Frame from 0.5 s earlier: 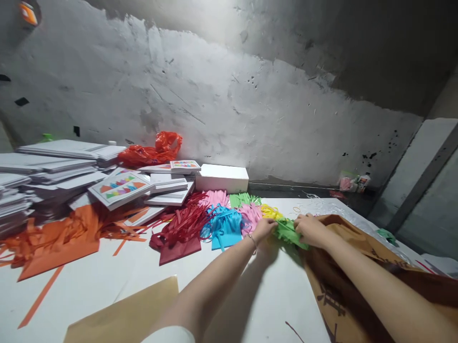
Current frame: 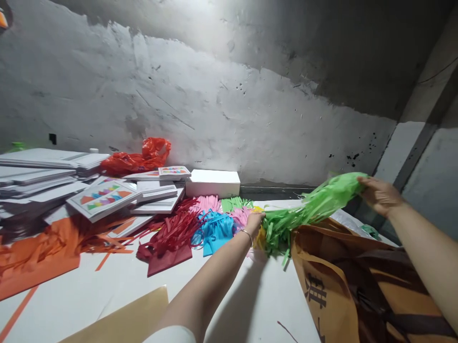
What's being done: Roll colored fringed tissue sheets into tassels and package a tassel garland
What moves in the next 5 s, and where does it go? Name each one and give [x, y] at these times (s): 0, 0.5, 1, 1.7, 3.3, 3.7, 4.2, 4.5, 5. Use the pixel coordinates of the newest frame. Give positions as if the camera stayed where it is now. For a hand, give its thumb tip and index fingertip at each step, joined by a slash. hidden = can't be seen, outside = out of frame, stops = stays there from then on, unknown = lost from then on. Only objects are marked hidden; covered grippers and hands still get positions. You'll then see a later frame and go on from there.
stack of green fringed tissue sheets: [278, 229] [269, 205] [292, 207] [285, 233] stops
green fringed tissue sheet: [331, 196] [416, 221] [392, 224] outside hidden hidden hidden hidden hidden
left hand: [268, 209]/[266, 208] [256, 177]/[254, 176] [288, 212]/[286, 209] outside unknown
right hand: [351, 175]/[348, 176] [443, 195]/[439, 206] [407, 214]/[403, 210] outside unknown

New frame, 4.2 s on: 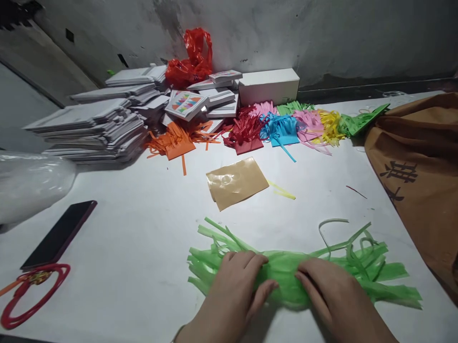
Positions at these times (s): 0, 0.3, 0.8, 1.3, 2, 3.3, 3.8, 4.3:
left hand: [272, 278]/[269, 273] [269, 305]/[275, 315] [265, 259]/[257, 276] [233, 274]/[244, 273] [276, 290]/[274, 300] [265, 284]/[264, 293] [264, 270]/[262, 279] [271, 278]/[267, 290]
right hand: [303, 273]/[303, 286] [319, 316]/[303, 318] [303, 257]/[308, 271] [304, 293]/[287, 283] [308, 299]/[291, 290] [310, 305]/[289, 292] [310, 275]/[305, 279] [294, 286]/[284, 296]

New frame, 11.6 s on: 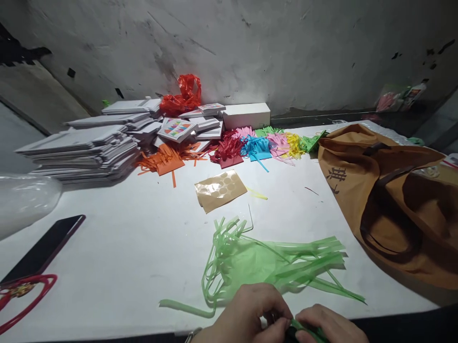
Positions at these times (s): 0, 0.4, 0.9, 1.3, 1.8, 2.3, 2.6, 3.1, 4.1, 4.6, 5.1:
green fringed tissue sheet: [295, 329] [278, 333] [205, 295] [152, 268] stops
green fringed tissue sheet: [259, 266] [259, 266] [259, 266] [250, 272] [261, 270] [262, 266] [263, 264] [263, 268] [252, 270] [256, 276] [256, 274]
left hand: [280, 325]/[291, 329] [261, 327]/[268, 334] unknown

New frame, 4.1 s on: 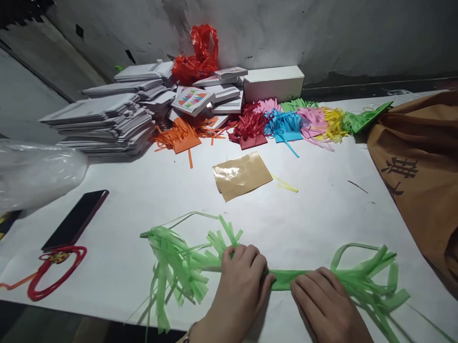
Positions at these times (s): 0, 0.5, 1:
green fringed tissue sheet: [283, 279] [288, 288] [289, 286]
left hand: [267, 272]/[269, 276] [267, 286]/[274, 296] [267, 280]/[277, 287]
right hand: [307, 299]/[291, 291] [315, 293]/[302, 290] [315, 292]/[303, 285]

